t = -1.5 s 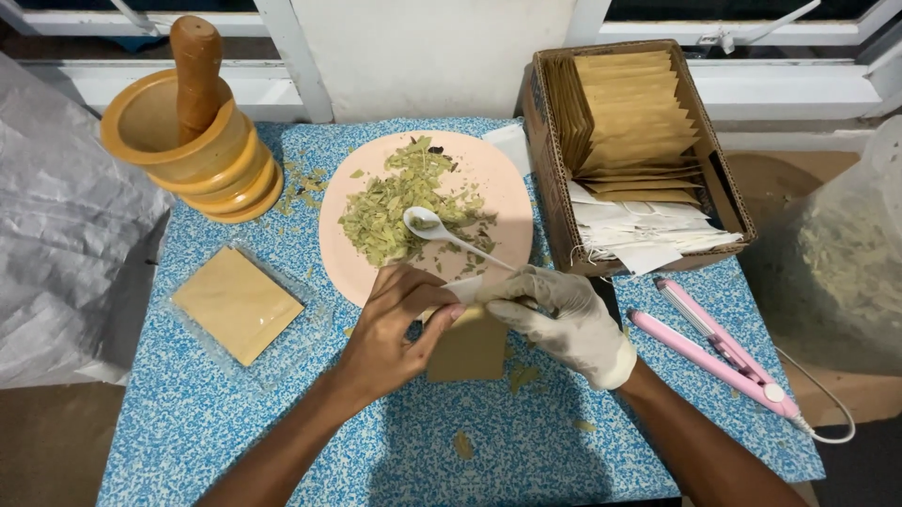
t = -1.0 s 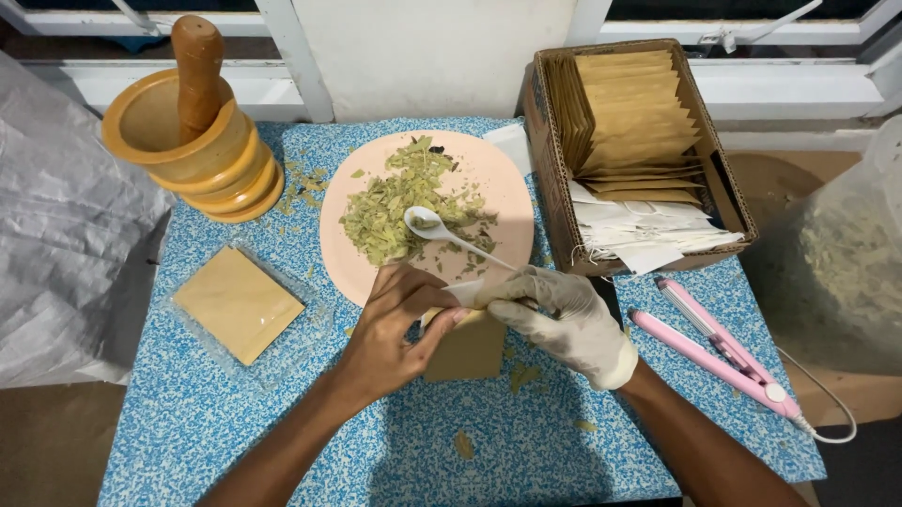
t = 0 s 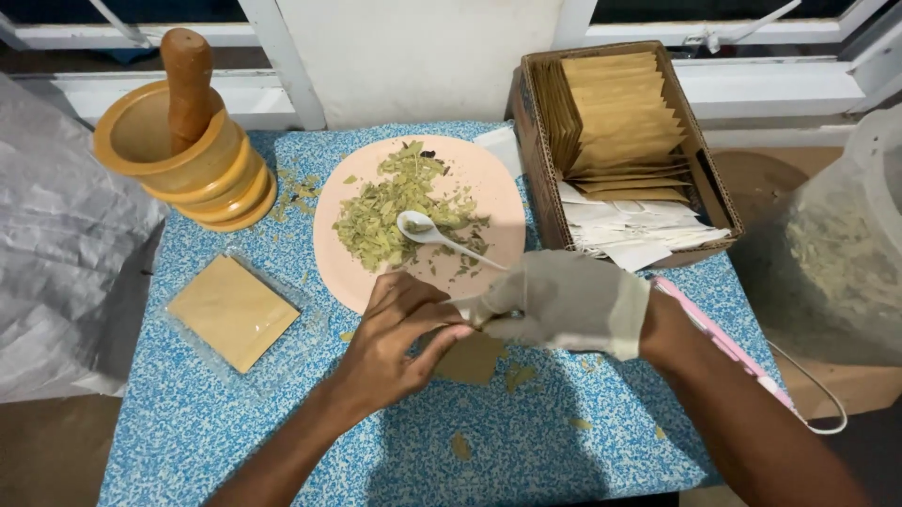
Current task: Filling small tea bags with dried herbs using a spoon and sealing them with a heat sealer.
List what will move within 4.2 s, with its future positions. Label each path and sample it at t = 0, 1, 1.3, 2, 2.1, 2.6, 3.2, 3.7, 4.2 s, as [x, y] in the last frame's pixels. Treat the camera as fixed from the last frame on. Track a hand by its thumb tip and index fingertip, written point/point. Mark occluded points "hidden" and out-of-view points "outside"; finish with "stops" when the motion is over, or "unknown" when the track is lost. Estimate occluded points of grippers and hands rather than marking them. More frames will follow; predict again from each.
brown paper pouch: [468, 352] [434, 260] [443, 255] [433, 249] [430, 248] [457, 238] [457, 258] stops
white tea bag: [462, 306] [405, 305] [411, 310] [412, 314] [412, 314] [374, 246] [371, 270] stops
white plastic spoon: [447, 242] [447, 242] [449, 240] [452, 234] [416, 217] stops
left hand: [466, 330]/[462, 324] [445, 289]/[423, 285] [439, 290]/[430, 291] [435, 293]/[429, 300] [436, 296]/[433, 300] [386, 256]/[386, 255] [387, 256]/[396, 257] stops
right hand: [491, 328]/[484, 326] [442, 296]/[483, 324] [457, 290]/[474, 297] [446, 274]/[465, 285] [459, 283]/[474, 285] [518, 267]/[508, 251] [503, 276]/[497, 256] [509, 266]/[507, 248] [505, 262]/[504, 255]

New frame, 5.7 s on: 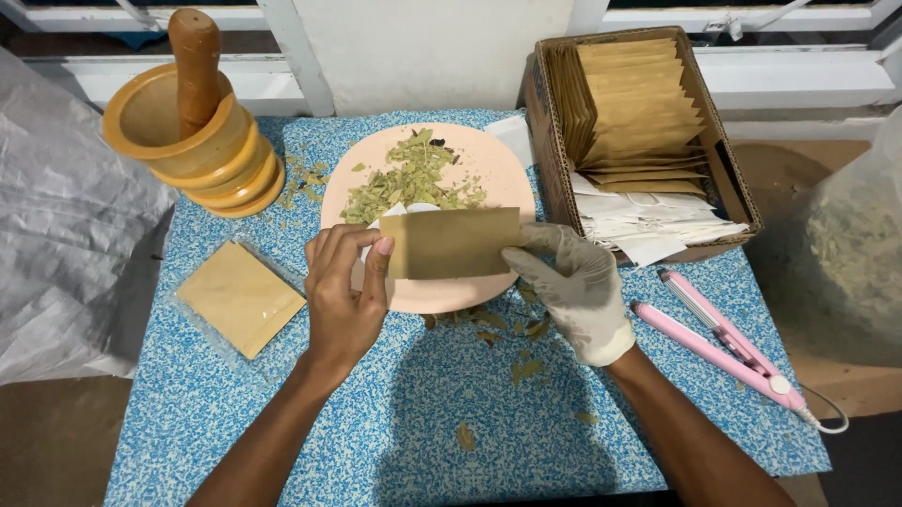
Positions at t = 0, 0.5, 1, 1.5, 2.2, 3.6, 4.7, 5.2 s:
brown paper pouch: [451, 244] [452, 237] [451, 242] [457, 249] [470, 255] [464, 268] [461, 276] [471, 252]
white tea bag: [383, 223] [390, 221] [391, 217] [398, 220] [409, 228] [407, 236] [404, 242] [386, 256]
left hand: [385, 242]/[389, 241] [385, 243]/[390, 243] [385, 242]/[389, 242] [388, 243]/[391, 244] [403, 254]/[411, 252] [391, 253]/[403, 254] [400, 252]/[402, 255] [402, 251]/[404, 252]
right hand: [493, 256]/[497, 240] [508, 255]/[507, 232] [507, 255]/[496, 224] [522, 274]/[510, 252] [512, 277]/[498, 258] [500, 282]/[480, 271] [528, 283]/[504, 281] [532, 277]/[512, 285]

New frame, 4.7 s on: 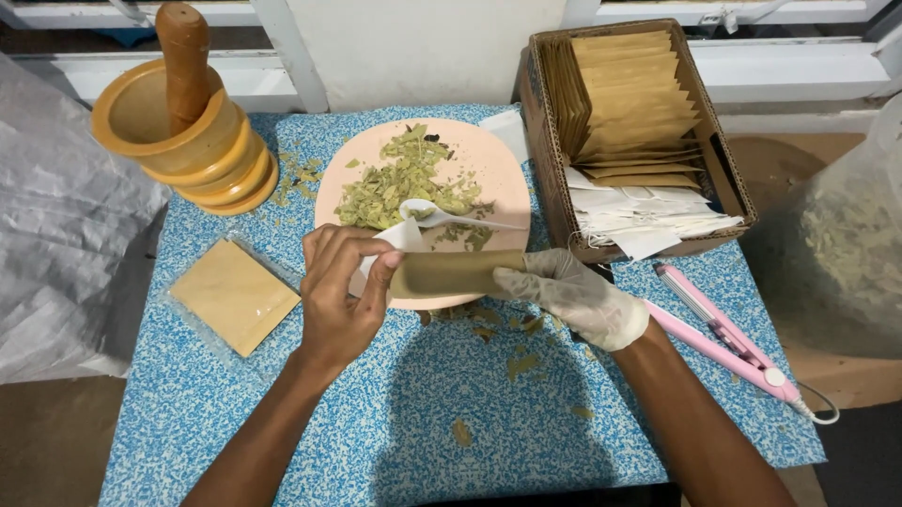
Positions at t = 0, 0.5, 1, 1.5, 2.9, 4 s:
brown paper pouch: [457, 273] [467, 249] [464, 258] [460, 261] [428, 304] [416, 298]
white tea bag: [399, 239] [381, 253] [396, 221] [401, 221] [480, 263] [468, 258]
left hand: [395, 250]/[397, 252] [397, 248]/[398, 249] [391, 247]/[394, 243] [388, 245]/[393, 247] [475, 353]/[482, 266] [474, 339]/[463, 266]
right hand: [525, 280]/[501, 278] [528, 274]/[508, 281] [523, 267]/[522, 280] [565, 287]/[532, 283] [490, 307]/[456, 305] [480, 322]/[448, 315]

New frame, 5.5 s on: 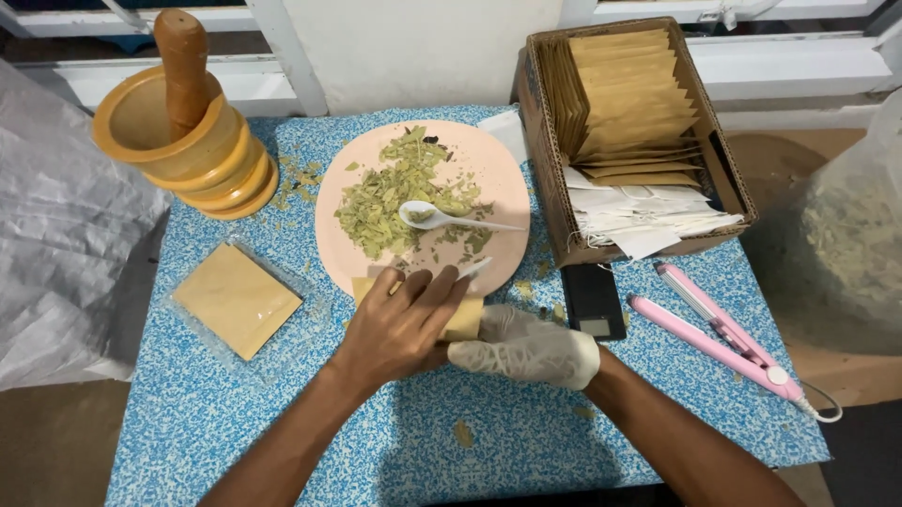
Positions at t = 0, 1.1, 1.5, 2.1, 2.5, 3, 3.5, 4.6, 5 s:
brown paper pouch: [423, 308] [430, 305] [428, 290] [423, 280] [421, 279] [421, 280] [424, 285] [424, 284] [421, 296]
white tea bag: [474, 269] [472, 266] [501, 234] [484, 253] [478, 262] [478, 264] [478, 258] [470, 276] [467, 297]
left hand: [468, 333]/[465, 287] [491, 352]/[463, 279] [484, 321]/[438, 249] [481, 312]/[423, 241] [480, 310]/[421, 234] [477, 313]/[421, 234] [479, 317]/[424, 235] [477, 322]/[433, 235] [480, 362]/[447, 241]
right hand: [463, 341]/[438, 328] [490, 260]/[478, 236] [506, 247]/[506, 230] [496, 266]/[488, 234] [487, 294]/[483, 260] [476, 291]/[482, 252] [488, 280]/[476, 263] [489, 267]/[480, 254] [503, 267]/[461, 264]

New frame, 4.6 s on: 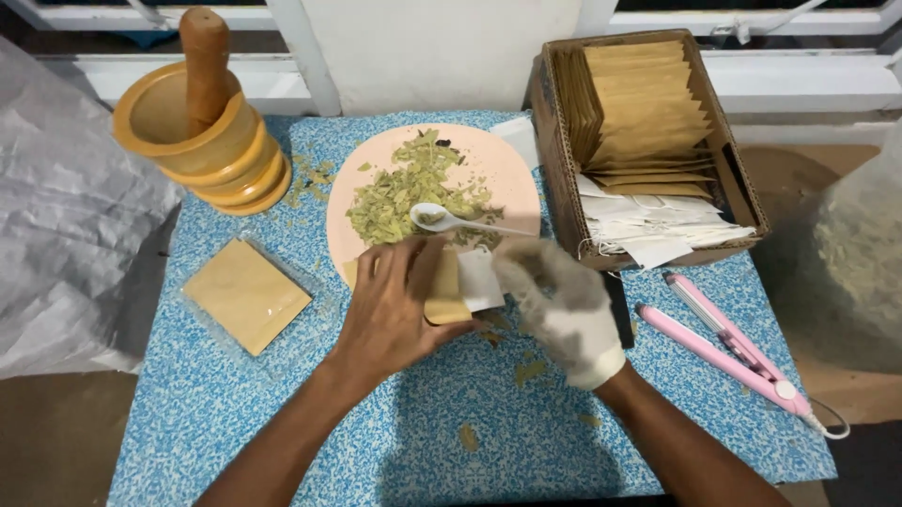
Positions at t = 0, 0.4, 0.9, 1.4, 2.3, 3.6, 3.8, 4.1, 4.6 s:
brown paper pouch: [431, 287] [428, 299] [445, 323] [454, 338] [457, 335] [442, 322] [446, 319] [445, 319] [450, 329]
white tea bag: [478, 280] [475, 302] [481, 332] hidden hidden hidden hidden hidden hidden
left hand: [483, 326]/[442, 239] [486, 367]/[456, 245] [489, 401]/[477, 269] [493, 418]/[482, 303] [480, 384]/[479, 306] [486, 376]/[468, 270] [487, 376]/[469, 270] [490, 375]/[468, 268] [489, 382]/[472, 277]
right hand: [498, 272]/[489, 258] [512, 272]/[471, 268] [504, 326]/[497, 320] [503, 330]/[484, 329] [501, 325]/[463, 329] [502, 316]/[498, 268] [487, 322]/[489, 297] [487, 314]/[489, 301] [496, 353]/[515, 317]

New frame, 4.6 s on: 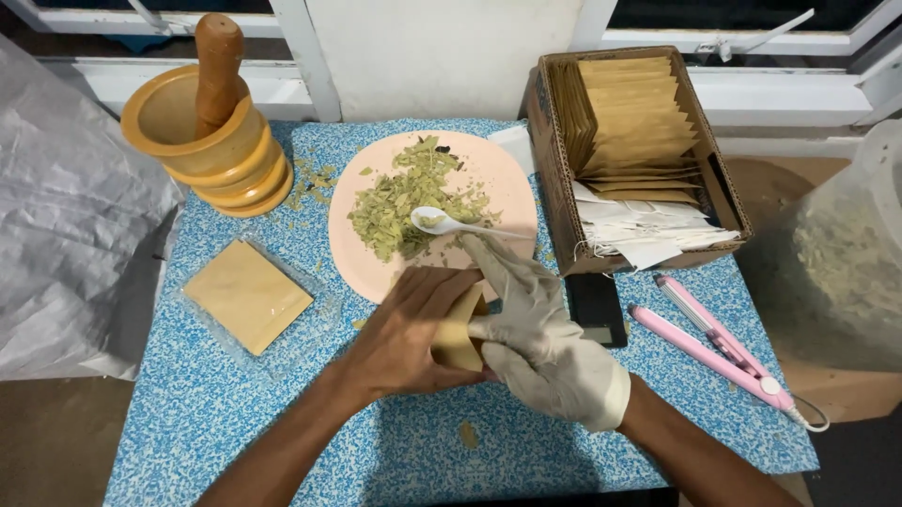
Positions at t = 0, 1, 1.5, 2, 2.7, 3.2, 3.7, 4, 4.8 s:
brown paper pouch: [451, 330] [451, 330] [449, 326] [462, 343] [455, 343] [458, 331] [460, 333] [465, 322] [475, 322]
left hand: [489, 381]/[473, 279] [492, 384]/[477, 280] [491, 386]/[477, 274] [495, 412]/[491, 293] [504, 409]/[501, 294] [494, 392]/[486, 283] [496, 394]/[489, 285] [490, 376]/[483, 269] [472, 348]/[492, 278]
right hand: [496, 353]/[514, 318] [489, 345]/[504, 287] [497, 342]/[484, 333] [507, 356]/[501, 355] [535, 323]/[529, 319] [542, 319]/[538, 313] [542, 321]/[539, 312] [539, 320]/[536, 310] [523, 334]/[521, 315]

